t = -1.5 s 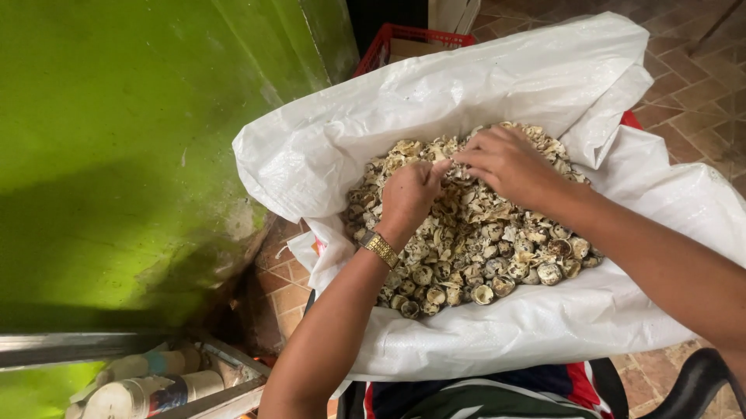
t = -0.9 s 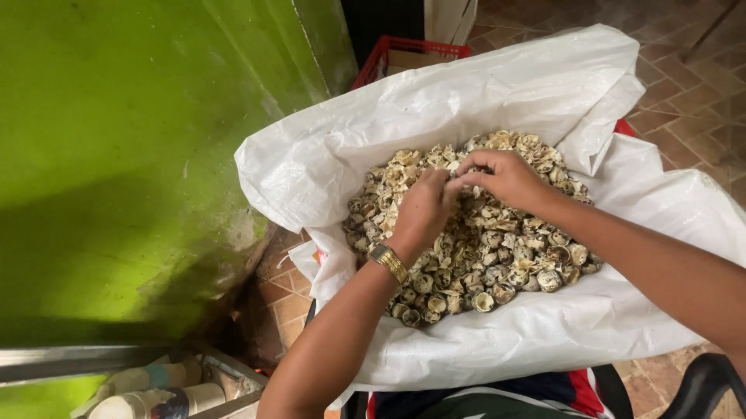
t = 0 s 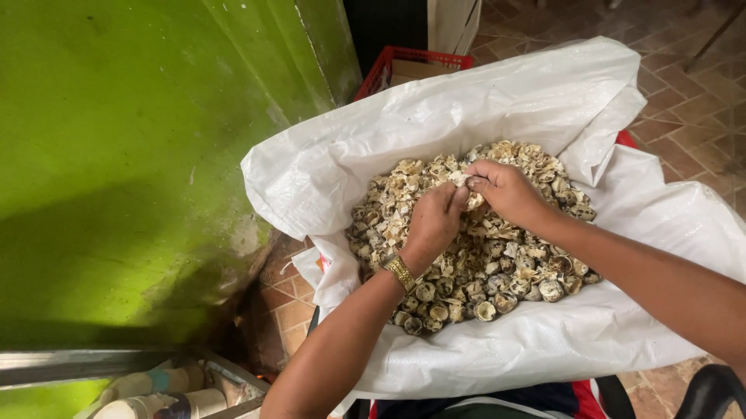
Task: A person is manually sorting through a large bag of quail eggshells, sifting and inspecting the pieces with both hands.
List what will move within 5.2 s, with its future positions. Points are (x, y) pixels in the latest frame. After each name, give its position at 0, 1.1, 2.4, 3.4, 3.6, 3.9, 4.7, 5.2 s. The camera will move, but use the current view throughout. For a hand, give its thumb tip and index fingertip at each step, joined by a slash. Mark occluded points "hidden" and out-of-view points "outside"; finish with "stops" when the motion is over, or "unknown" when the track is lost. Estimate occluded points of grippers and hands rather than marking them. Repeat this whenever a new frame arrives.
handful of broken quail eggshells: (463, 183) (470, 184) (444, 185) (469, 191) (473, 197) (472, 192) stops
left hand: (464, 191)/(461, 210) (454, 193)/(464, 202) (451, 179)/(449, 203) (458, 195)/(461, 197) (462, 195)/(463, 202) (453, 193)/(457, 211) (453, 196)/(462, 207) (468, 191)/(465, 176)
right hand: (473, 184)/(460, 179) (482, 167)/(467, 168) (529, 183)/(536, 179) (470, 206)/(482, 213) (466, 213)/(498, 217) (480, 194)/(459, 188) (476, 181)/(469, 184) (474, 177)/(457, 194)

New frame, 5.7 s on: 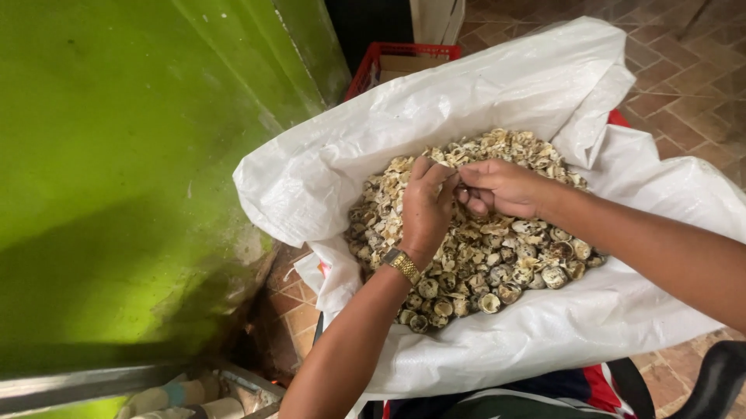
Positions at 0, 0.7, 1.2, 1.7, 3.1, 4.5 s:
handful of broken quail eggshells: (459, 183) (459, 177) (449, 170) (454, 177) (464, 180) (468, 175)
left hand: (459, 176)/(456, 180) (457, 187)/(451, 183) (448, 175)/(453, 197) (443, 180)/(456, 192) (452, 184)/(460, 199) (478, 198)/(458, 183)
right hand: (463, 172)/(453, 185) (461, 163)/(455, 185) (450, 180)/(443, 165) (454, 179)/(453, 179) (454, 194)/(456, 185) (469, 165)/(472, 176)

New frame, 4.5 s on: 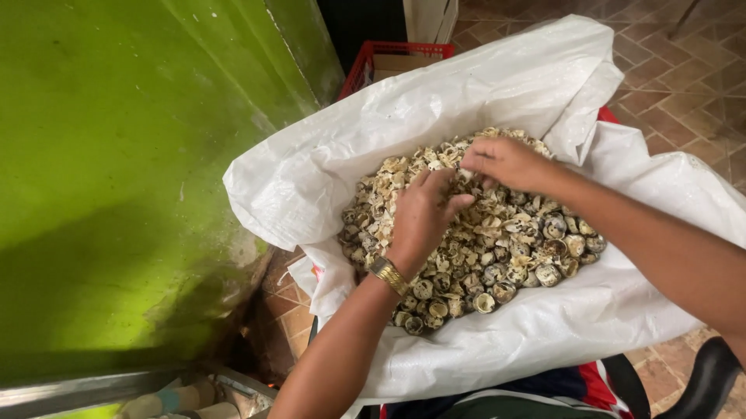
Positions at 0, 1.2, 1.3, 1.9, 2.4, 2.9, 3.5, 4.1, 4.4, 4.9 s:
handful of broken quail eggshells: (464, 173) (450, 175) (445, 173) (448, 178) (449, 179) (445, 180) (450, 180) (448, 182) (448, 180) (454, 173)
left hand: (474, 197)/(454, 182) (447, 182)/(459, 197) (439, 178)/(453, 192) (443, 178)/(457, 195) (466, 194)/(443, 193) (451, 192)/(442, 202) (443, 180)/(456, 199) (446, 183)/(450, 201) (448, 188)/(452, 187) (460, 195)/(449, 170)
right hand: (464, 163)/(467, 175) (454, 174)/(450, 179) (452, 173)/(448, 176) (450, 176)/(444, 172) (458, 172)/(450, 179) (456, 183)/(448, 182) (452, 184)/(442, 174) (476, 140)/(483, 159) (476, 158)/(475, 170) (474, 155)/(483, 162)

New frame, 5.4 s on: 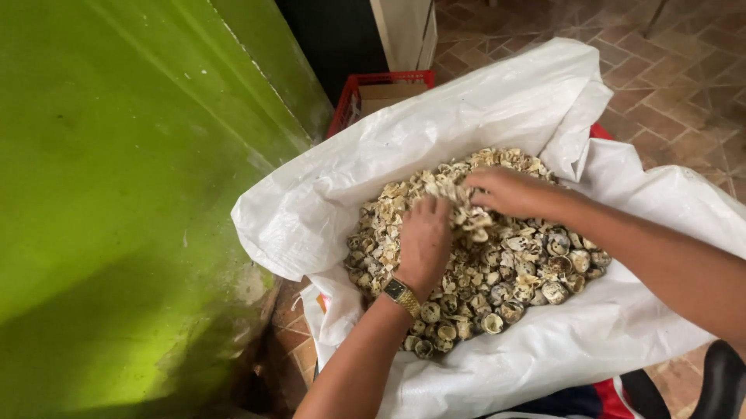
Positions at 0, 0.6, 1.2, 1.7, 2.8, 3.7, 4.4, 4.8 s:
handful of broken quail eggshells: (459, 204) (463, 207) (443, 209) (455, 210) (465, 200) (448, 223) (449, 204) (430, 217)
left hand: (455, 225)/(448, 212) (452, 213)/(449, 218) (445, 209)/(443, 224) (460, 212)/(448, 216) (466, 236)/(459, 221) (458, 262)/(438, 214) (438, 219)/(432, 195) (428, 196)/(417, 203)
right hand: (475, 202)/(461, 192) (485, 207)/(447, 200) (450, 214)/(435, 194) (472, 206)/(457, 202) (471, 183)/(468, 184) (454, 252)/(422, 203) (486, 196)/(457, 180) (441, 236)/(431, 220)

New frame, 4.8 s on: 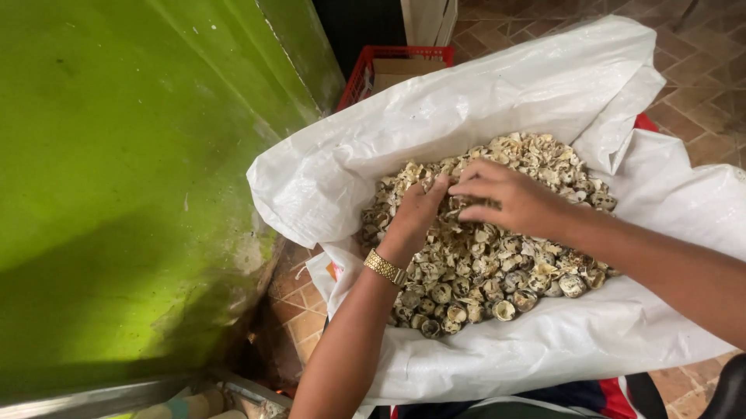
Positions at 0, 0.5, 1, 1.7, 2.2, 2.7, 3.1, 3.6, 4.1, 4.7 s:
round speckled quail eggshell: hidden hidden hidden hidden hidden hidden (557, 195) (469, 173) (473, 177) (464, 164)
left hand: (455, 172)/(438, 180) (482, 188)/(467, 180) (485, 183)/(471, 182) (479, 184)/(469, 177) (493, 195)/(468, 186) (510, 241)/(507, 223) (481, 209)/(464, 209) (476, 193)/(462, 180) (478, 191)/(465, 184) (461, 173)/(459, 179)
right hand: (462, 215)/(453, 198) (485, 190)/(475, 185) (489, 192)/(483, 195) (476, 178)/(478, 178) (515, 158)/(505, 143) (579, 242)/(581, 228) (563, 210)/(572, 214) (472, 174)/(469, 166) (476, 175)/(473, 172) (470, 179)/(461, 158)

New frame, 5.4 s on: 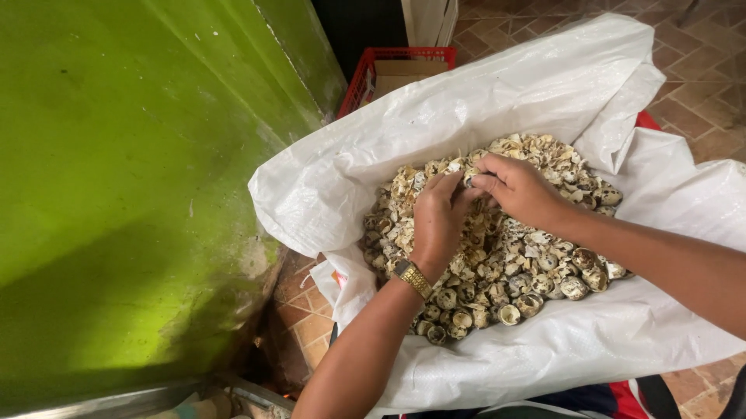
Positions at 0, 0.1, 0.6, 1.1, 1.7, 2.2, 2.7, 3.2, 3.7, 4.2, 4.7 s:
round speckled quail eggshell: (471, 179) (470, 183) (475, 187) (471, 192) (474, 189) (472, 178) (464, 182) (463, 177) (469, 181) (465, 191) (485, 193)
left hand: (480, 189)/(465, 177) (482, 193)/(467, 188) (483, 195)/(474, 205) (475, 191)/(476, 218) (468, 191)/(479, 202) (465, 174)/(478, 198) (452, 166)/(469, 195) (458, 176)/(476, 199) (469, 178)/(472, 187) (452, 191)/(465, 203) (472, 192)/(483, 210)
right hand: (475, 180)/(475, 184) (481, 181)/(481, 188) (478, 179)/(484, 193) (474, 200)/(467, 186) (474, 194)/(470, 190) (478, 173)/(484, 185) (472, 195)/(472, 186) (471, 188)/(471, 187) (484, 190)/(469, 188) (471, 208)/(468, 194) (490, 183)/(489, 193)

